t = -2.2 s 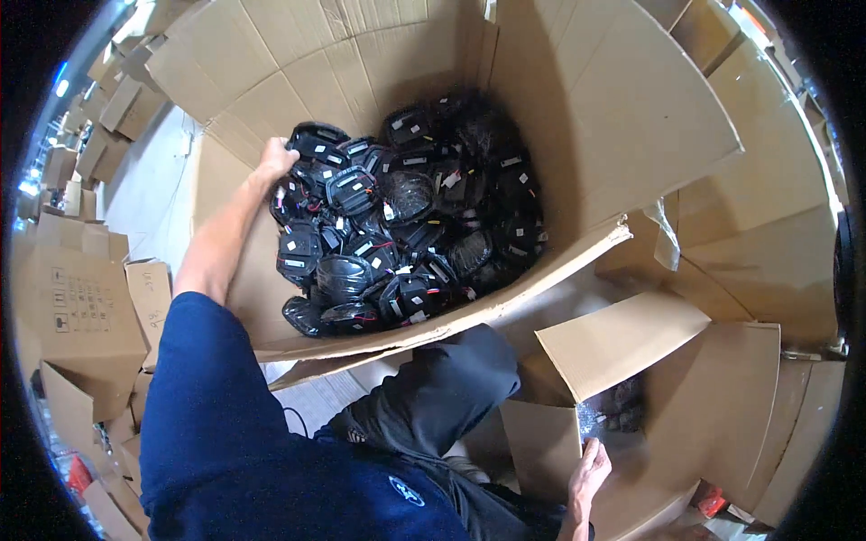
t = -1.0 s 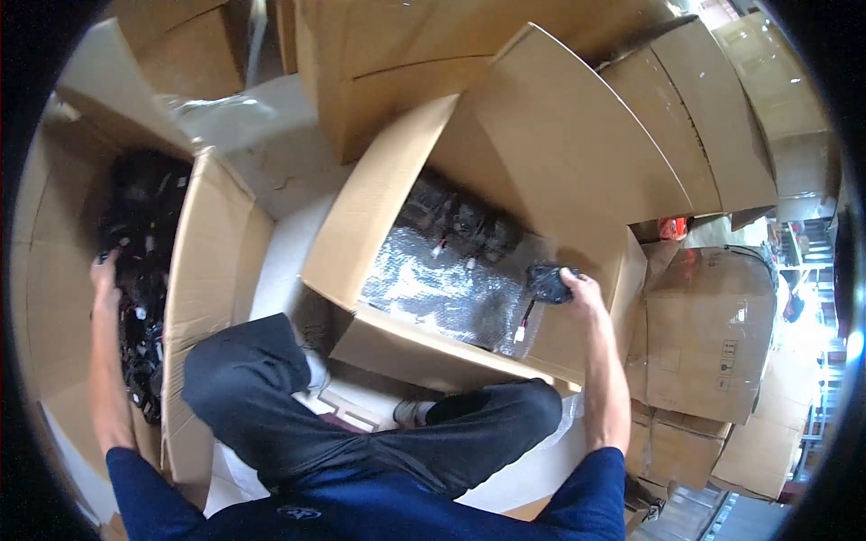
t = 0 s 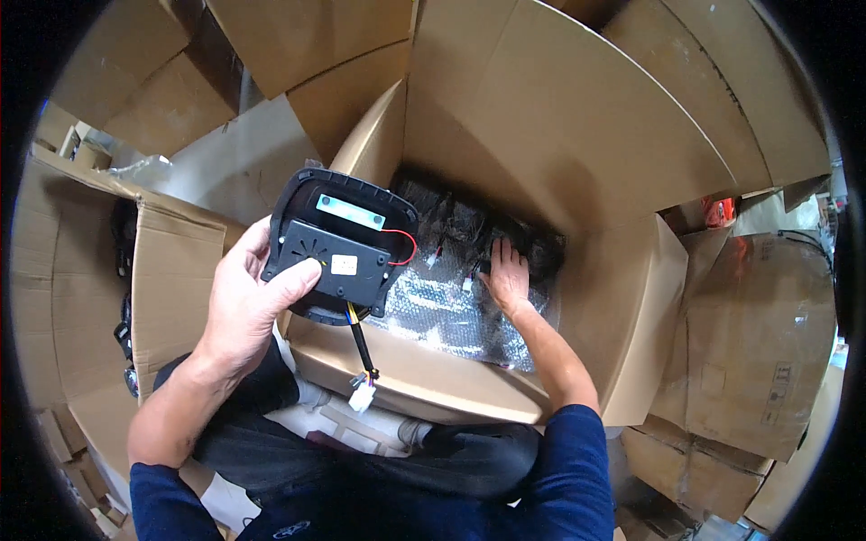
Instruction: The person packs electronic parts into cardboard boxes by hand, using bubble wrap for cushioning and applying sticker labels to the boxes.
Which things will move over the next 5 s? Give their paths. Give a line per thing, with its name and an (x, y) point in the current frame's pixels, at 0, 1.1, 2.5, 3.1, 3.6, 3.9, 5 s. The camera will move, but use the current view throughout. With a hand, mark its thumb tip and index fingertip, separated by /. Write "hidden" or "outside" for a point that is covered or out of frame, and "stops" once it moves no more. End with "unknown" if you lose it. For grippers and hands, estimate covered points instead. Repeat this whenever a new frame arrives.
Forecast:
black plastic electronic part: (338, 246) (386, 219) hidden hidden hidden hidden hidden
black plastic electronic part: hidden hidden hidden (158, 290) hidden hidden (358, 230)
black plastic electronic part: hidden hidden hidden hidden (84, 303) (220, 233) (427, 267)
left hand: (323, 264)/(312, 213) (305, 210)/(333, 223) (204, 389)/(231, 372) (152, 313)/(143, 297) unknown
right hand: (498, 268)/(511, 237) (441, 164)/(429, 149) (450, 251)/(448, 234) (497, 335)/(500, 325) (146, 351)/(158, 324) (115, 349)/(107, 256) (436, 263)/(461, 196)

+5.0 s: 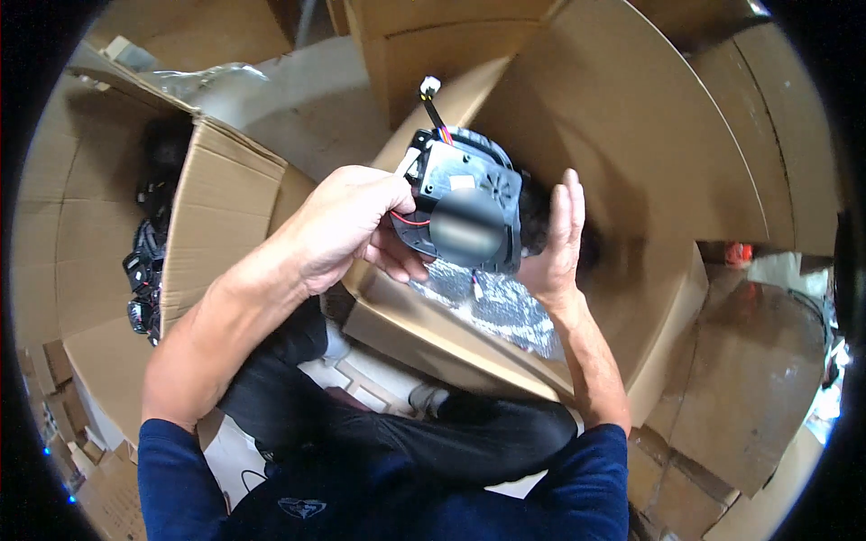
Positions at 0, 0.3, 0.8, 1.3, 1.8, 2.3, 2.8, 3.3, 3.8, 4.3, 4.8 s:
black plastic electronic part: (460, 197) (544, 242) (528, 265) stops
black plastic electronic part: hidden hidden hidden hidden hidden hidden hidden (602, 333) (587, 297) (559, 295) hidden
black plastic electronic part: hidden hidden hidden hidden hidden (150, 157) (80, 196) (455, 358) (587, 245) (565, 261) (574, 189)
black plastic electronic part: hidden hidden hidden hidden hidden (140, 185) (53, 303) (323, 370) (482, 213) (487, 264) (473, 229)
left hand: (407, 197)/(425, 214) (423, 146)/(436, 171) (428, 177)/(433, 176) (193, 222)/(235, 206) (169, 135)/(183, 156) (122, 169)/(136, 154) (46, 277)/(55, 253) (393, 356)/(399, 328) (489, 162)/(525, 178) (479, 172)/(508, 197) (428, 155)/(451, 169)
right hand: (499, 240)/(549, 186) (565, 234)/(561, 224) (550, 261)/(548, 258) (561, 289)/(563, 286) (558, 328)/(562, 322) (561, 322)/(564, 320) (159, 209)/(167, 172) (618, 352)/(608, 295) (592, 288)/(602, 285) (562, 295)/(575, 295) (558, 208)/(635, 168)

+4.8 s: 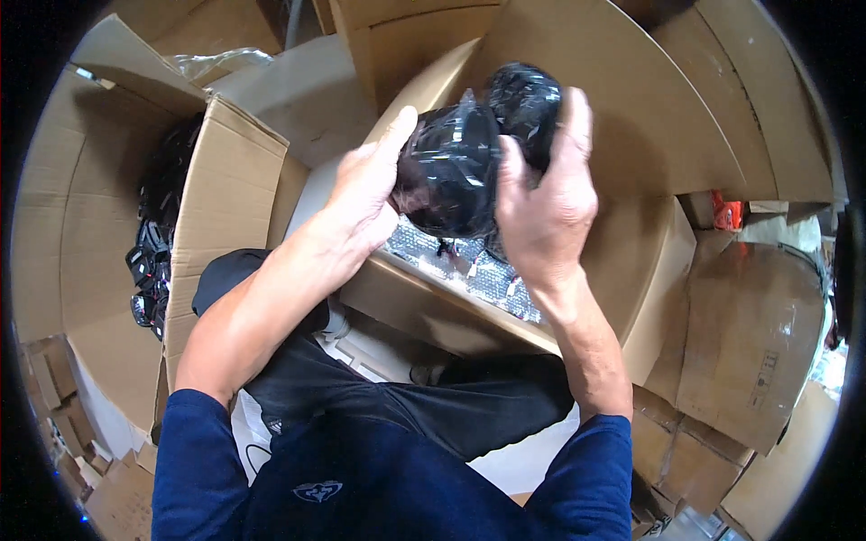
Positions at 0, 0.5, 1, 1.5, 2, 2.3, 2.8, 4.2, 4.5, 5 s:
black plastic electronic part: (522, 111) (433, 247) (426, 240) (417, 231) stops
black plastic electronic part: (447, 169) (316, 93) (362, 177) (461, 257) (462, 261) hidden hidden hidden (454, 252) (454, 252)
black plastic electronic part: hidden hidden hidden hidden hidden hidden (171, 220) (303, 142) (550, 254) (498, 277)
black plastic electronic part: hidden hidden hidden hidden hidden hidden hidden hidden (184, 188) (81, 167)
left hand: (402, 108)/(424, 122) (257, 83)/(288, 88) (341, 140)/(360, 154) (389, 147)/(387, 132) (406, 187)/(408, 164) (421, 190)/(416, 178) (169, 236)/(167, 237) (174, 188)/(169, 177) (191, 203)/(179, 179) (43, 190)/(62, 169)
right hand: (517, 139)/(576, 92) (416, 243)/(421, 236) (430, 184)/(426, 167) (489, 251)/(489, 249) (473, 257)/(472, 256) (483, 253)/(500, 241) (557, 290)/(559, 290) (303, 153)/(326, 92) (555, 258)/(572, 247) (500, 296)/(514, 291)

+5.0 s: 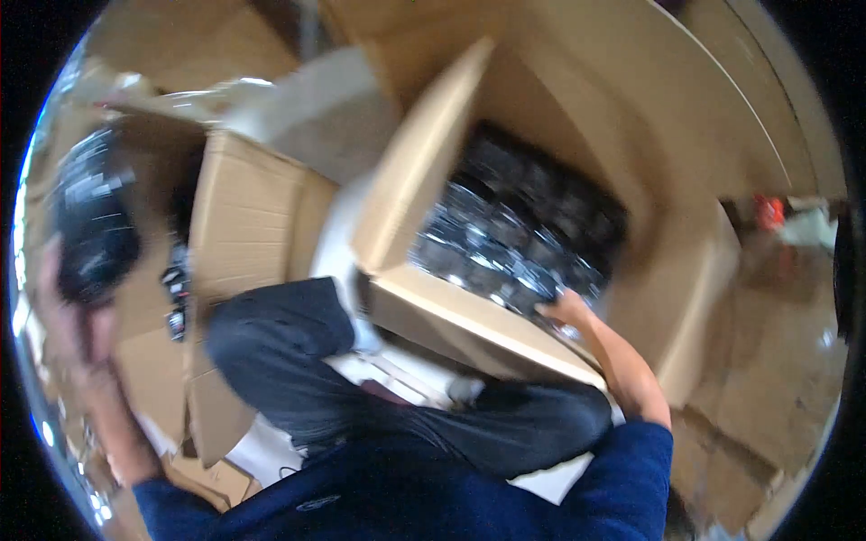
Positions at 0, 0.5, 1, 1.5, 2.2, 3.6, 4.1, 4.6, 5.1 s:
black plastic electronic part: (95, 216) (478, 307) (569, 317) (564, 311) (570, 311) (570, 311) (570, 311) hidden hidden
bubble wrap sheet: hidden hidden hidden hidden (637, 418) (546, 184) (561, 147) (522, 223) (491, 215)
left hand: (59, 241)/(76, 219) (548, 201)/(507, 182) (504, 263)/(506, 205) (500, 343)/(509, 305) (494, 350)/(509, 325) (617, 111)/(612, 106) (467, 209)/(464, 205) (470, 259)/(478, 223) (464, 253)/(463, 242)
right hand: (535, 312)/(550, 306) (503, 348)/(480, 284) (574, 314)/(583, 320) (569, 297)/(579, 293) (661, 442)/(657, 440) (718, 280)/(717, 275) (635, 271)/(634, 269) (549, 271)/(558, 240) (552, 307)/(551, 296)

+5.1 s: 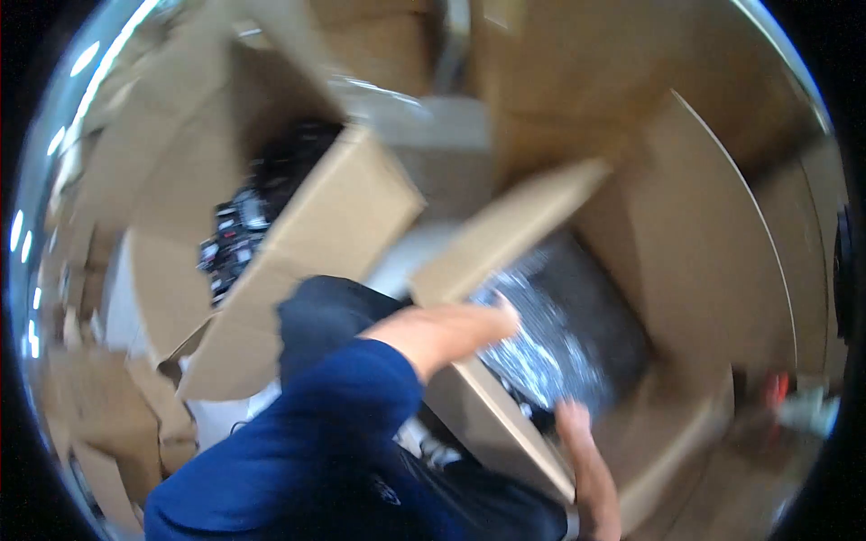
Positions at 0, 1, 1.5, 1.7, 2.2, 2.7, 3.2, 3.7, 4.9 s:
bubble wrap sheet: (558, 331) (567, 355) stops
black plastic electronic part: hidden (315, 165) (272, 144) (258, 159) (646, 322) (600, 283) hidden hidden (569, 281)
black plastic electronic part: hidden hidden hidden hidden hidden hidden (345, 142) (558, 224) (612, 330)
black plastic electronic part: hidden hidden hidden hidden hidden hidden (305, 174) (457, 309) (532, 325)
black plastic electronic part: hidden hidden hidden hidden hidden hidden (263, 129) (450, 101) (529, 271)
left hand: (521, 350)/(524, 341) (326, 189)/(313, 166) (263, 127)/(268, 117) (269, 109)/(285, 87) (367, 171)/(368, 176) (378, 173)/(380, 174) (271, 149)/(287, 138) (452, 166)/(510, 168) (530, 292)/(554, 306)
right hand: (563, 431)/(569, 421) (542, 384)/(538, 396) (509, 327)/(508, 332) (418, 146)/(391, 151) (676, 346)/(672, 334) (606, 287)/(600, 290) (602, 272)/(609, 278) (604, 300)/(529, 244) (630, 324)/(643, 324)

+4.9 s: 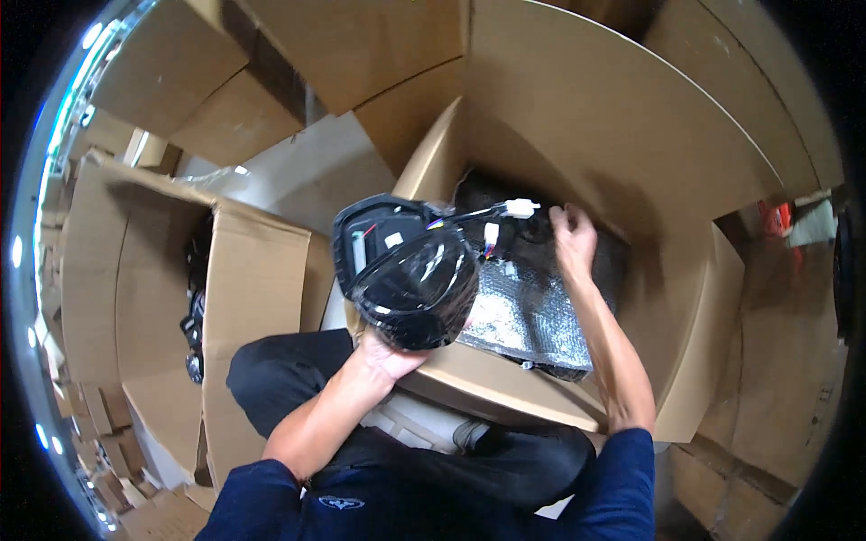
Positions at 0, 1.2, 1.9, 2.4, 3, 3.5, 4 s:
black plastic electronic part: (533, 233) (491, 234) (491, 234) (491, 234) (491, 234) (491, 234) hidden
black plastic electronic part: (419, 288) (575, 249) (552, 249) stops
black plastic electronic part: (379, 241) (448, 275) (589, 255) (619, 255) (616, 253) stops
pair of black electronic parts: hidden hidden hidden hidden (202, 254) (146, 278) (254, 379)
left hand: (381, 264)/(428, 256) (454, 302)/(451, 285) (425, 365)/(431, 325) (156, 316)/(163, 307) (215, 264)/(213, 245) (123, 304)/(123, 293) (166, 385)/(232, 303)
right hand: (549, 216)/(566, 206) (554, 235)/(564, 221) (611, 248)/(602, 248) (617, 258)/(620, 279) (606, 356)/(612, 359) (541, 352)/(555, 336) (362, 400)/(280, 279)

